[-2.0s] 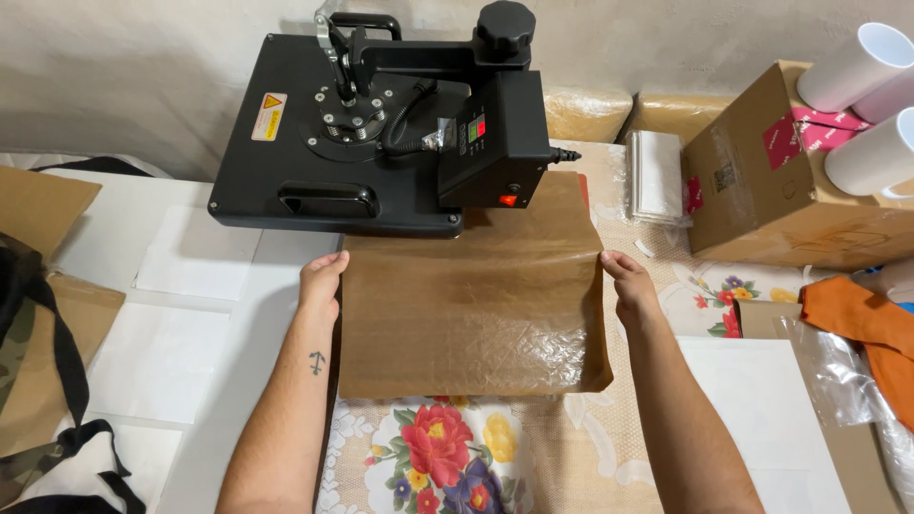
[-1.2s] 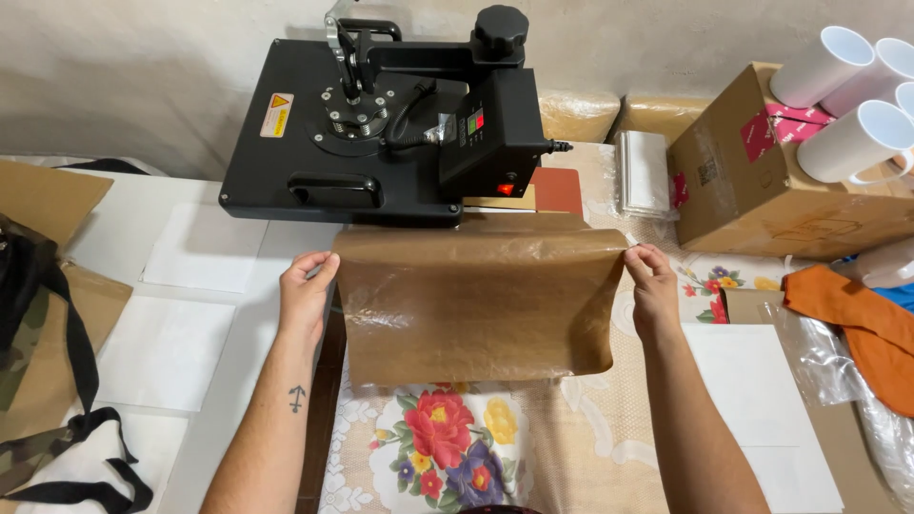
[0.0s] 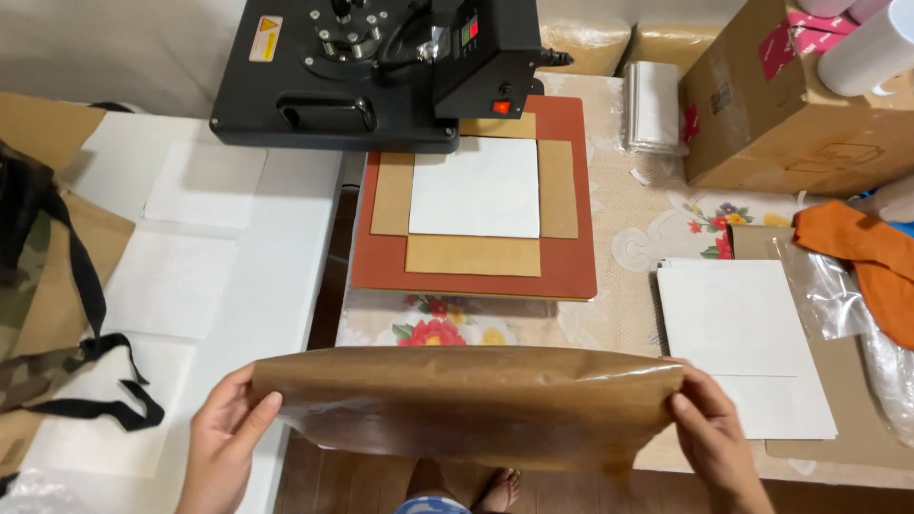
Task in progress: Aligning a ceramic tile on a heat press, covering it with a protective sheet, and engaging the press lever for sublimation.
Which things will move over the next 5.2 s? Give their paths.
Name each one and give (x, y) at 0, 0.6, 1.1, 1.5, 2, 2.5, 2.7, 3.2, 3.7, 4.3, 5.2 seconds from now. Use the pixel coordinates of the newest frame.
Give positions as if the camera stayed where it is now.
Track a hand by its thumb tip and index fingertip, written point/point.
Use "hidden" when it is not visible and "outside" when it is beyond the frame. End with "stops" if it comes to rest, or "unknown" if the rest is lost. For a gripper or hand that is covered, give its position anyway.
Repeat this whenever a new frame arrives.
brown glossy protective sheet: (468, 400) (488, 362) (465, 303) stops
tan rectangular spacer strip: (473, 256) (473, 256) (473, 256) (473, 256) (472, 261) (469, 349) stops
left hand: (276, 399)/(271, 361) (364, 317)/(351, 306) (343, 299)/(345, 282) (396, 252)/(399, 252) (375, 257)/(403, 258) (383, 351)/(407, 347) (392, 337)/(396, 330) (419, 248)/(375, 226) (415, 237)/(371, 222) (407, 247)/(381, 228) (394, 249)/(358, 236)
right hand: (679, 400)/(668, 365) (590, 319)/(594, 307) (586, 299)/(599, 284) (557, 259)/(559, 252) (573, 260)/(557, 263) (573, 346)/(538, 352) (548, 348)/(542, 352) (559, 248)/(576, 236) (557, 245)/(580, 229) (553, 243)/(576, 226) (553, 237)/(586, 219)

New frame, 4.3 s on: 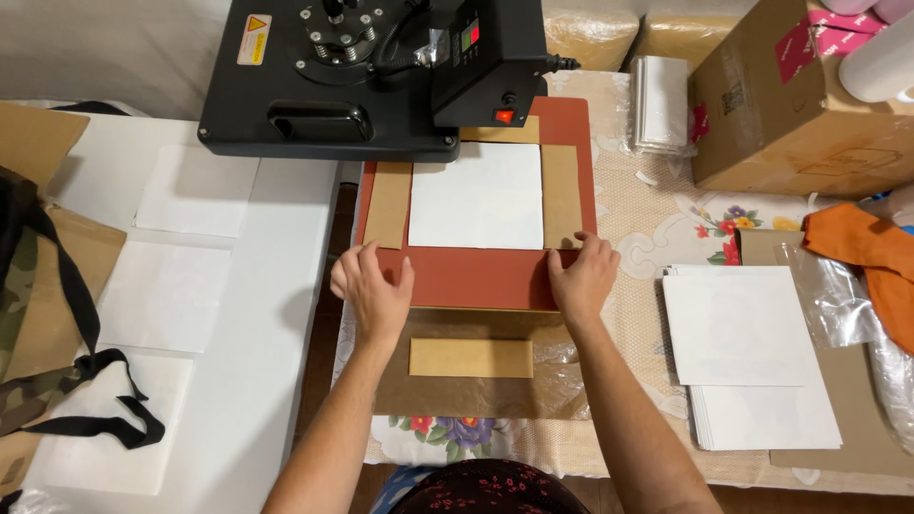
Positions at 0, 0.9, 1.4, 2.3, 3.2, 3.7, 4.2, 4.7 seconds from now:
left hand: (405, 263)/(378, 244) (391, 264)/(354, 251) (401, 252)/(361, 244) (401, 252)/(367, 248) (422, 253)/(410, 238) (415, 247)/(405, 237) stops
right hand: (554, 255)/(578, 237) (554, 248)/(589, 230) (552, 250)/(593, 245) (552, 251)/(593, 251) (550, 241)/(556, 231) (551, 235)/(555, 234) (551, 231)/(553, 230) (555, 211)/(558, 203)

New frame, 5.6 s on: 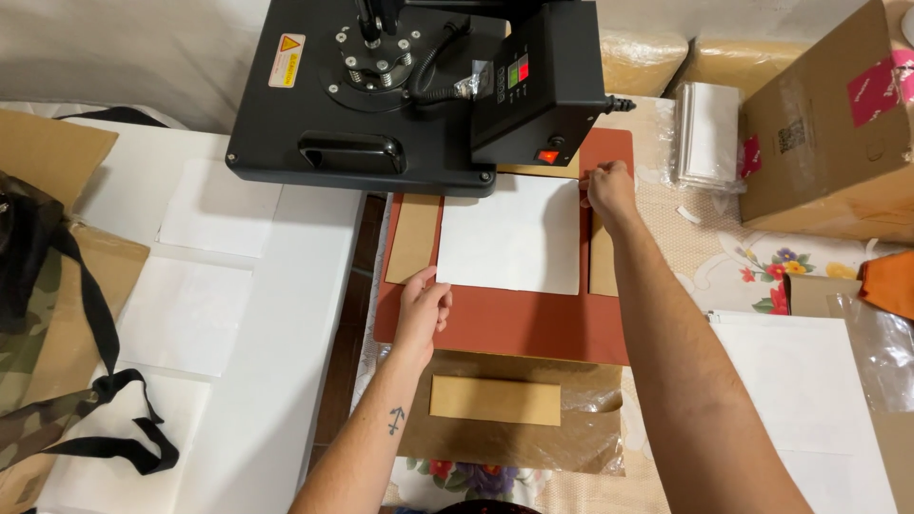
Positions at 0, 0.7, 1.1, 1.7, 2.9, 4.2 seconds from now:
white square paper-covered tile: (510, 231) (512, 228) (514, 226) (514, 231) (301, 459) (243, 457)
left hand: (446, 285)/(434, 271) (442, 275)/(441, 266) (441, 274)/(441, 279) (448, 283)/(448, 281) outside (240, 497)/(243, 487)
right hand: (600, 170)/(601, 167) (582, 171)/(582, 174) (589, 177)/(588, 172) (587, 187)/(596, 172) (328, 370)/(330, 343) (271, 448)/(251, 433)

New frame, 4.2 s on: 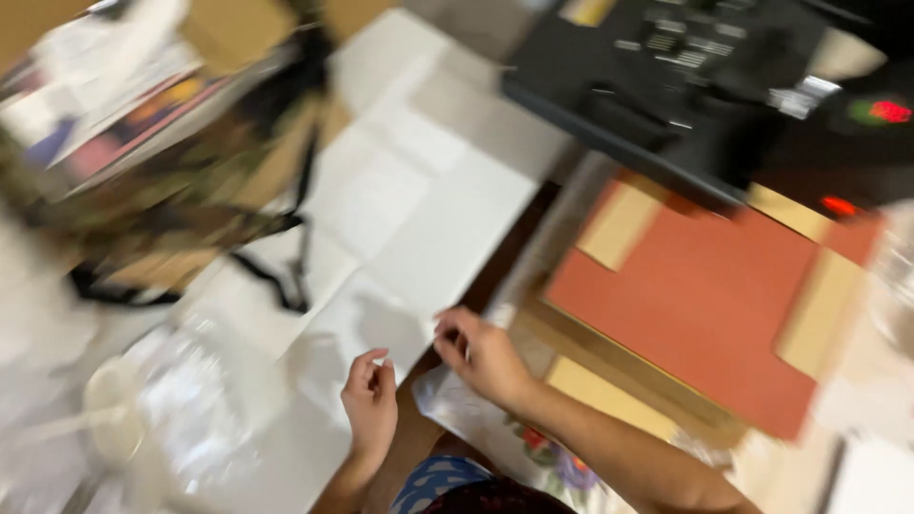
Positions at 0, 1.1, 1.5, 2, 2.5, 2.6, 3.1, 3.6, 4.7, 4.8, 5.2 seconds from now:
white square paper-covered tile: outside outside outside outside outside outside outside (712, 336) (693, 309) (684, 305) (693, 285)
left hand: (387, 365)/(389, 358) (818, 501)/(784, 471) (843, 511)/(801, 476) outside/(830, 490) outside outside (846, 496)/(838, 467) (624, 301)/(618, 280) (634, 264)/(628, 245) (627, 263)/(623, 240) (636, 252)/(631, 221)
right hand: (444, 341)/(437, 318) outside outside outside outside outside outside (761, 389)/(759, 373) (745, 347)/(743, 337) (731, 341)/(732, 333) (747, 324)/(766, 319)

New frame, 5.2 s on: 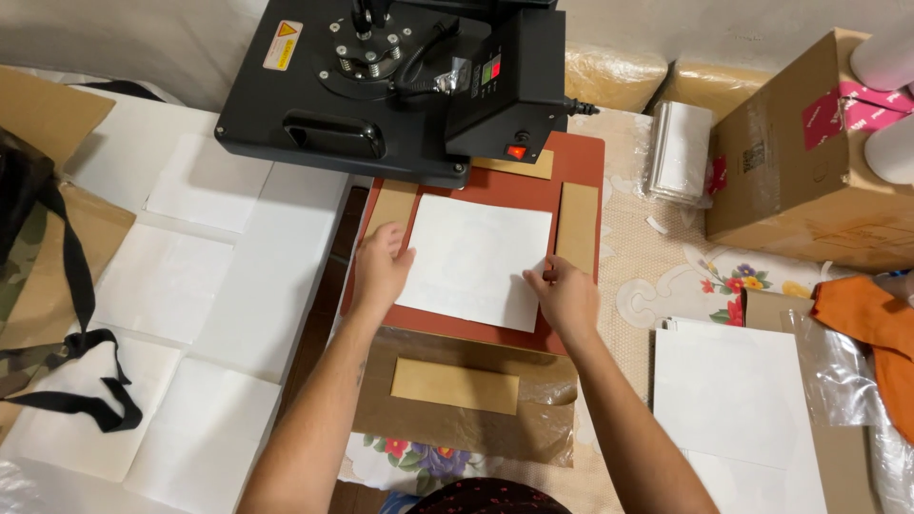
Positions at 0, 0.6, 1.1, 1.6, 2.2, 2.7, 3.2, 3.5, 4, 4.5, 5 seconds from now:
white square paper-covered tile: (473, 261) (475, 259) (475, 243) (478, 229) stops
left hand: (412, 254)/(400, 229) (406, 316)/(403, 322) (412, 295)/(410, 298) (415, 282)/(412, 283) (413, 276)/(412, 279) (391, 266)/(367, 246) (397, 270)/(366, 244) (400, 267)/(368, 241) (401, 267)/(369, 236) (405, 269)/(374, 245) (395, 373)/(386, 361)
right hand: (529, 274)/(548, 262) (519, 338)/(526, 333) (525, 313)/(532, 309) (524, 297)/(535, 293) (525, 290)/(534, 283) (557, 284)/(590, 263) (548, 285)/(588, 261) (542, 283)/(583, 257) (539, 287)/(583, 260) (545, 290)/(585, 262) (522, 400)/(530, 386)

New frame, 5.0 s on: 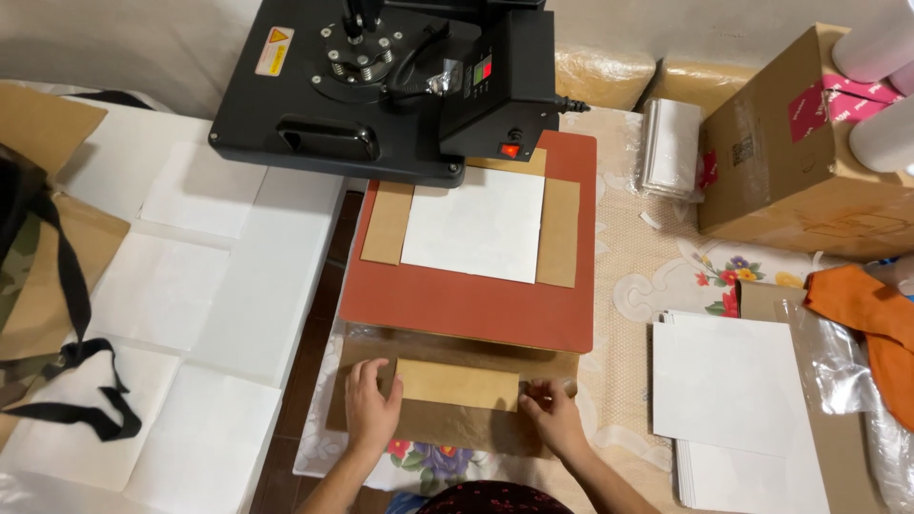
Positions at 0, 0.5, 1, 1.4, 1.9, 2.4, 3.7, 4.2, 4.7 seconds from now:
tan rectangular spacer strip: (457, 385) (457, 385) (457, 385) (456, 384) (451, 397) (457, 317) (464, 293) stops
left hand: (396, 374)/(387, 362) (390, 295)/(370, 275) (402, 326)/(394, 321) (395, 382)/(380, 369) (400, 400)/(391, 386) (404, 326)/(382, 302) (399, 263)/(363, 243) (390, 256)/(367, 220) (390, 265)/(366, 233)
right hand: (523, 398)/(531, 383) (547, 286)/(573, 260) (555, 293)/(581, 267) (518, 402)/(529, 388) (512, 407)/(511, 403) (516, 341)/(532, 328) (559, 267)/(590, 239) (547, 262)/(586, 228) (551, 268)/(588, 233)

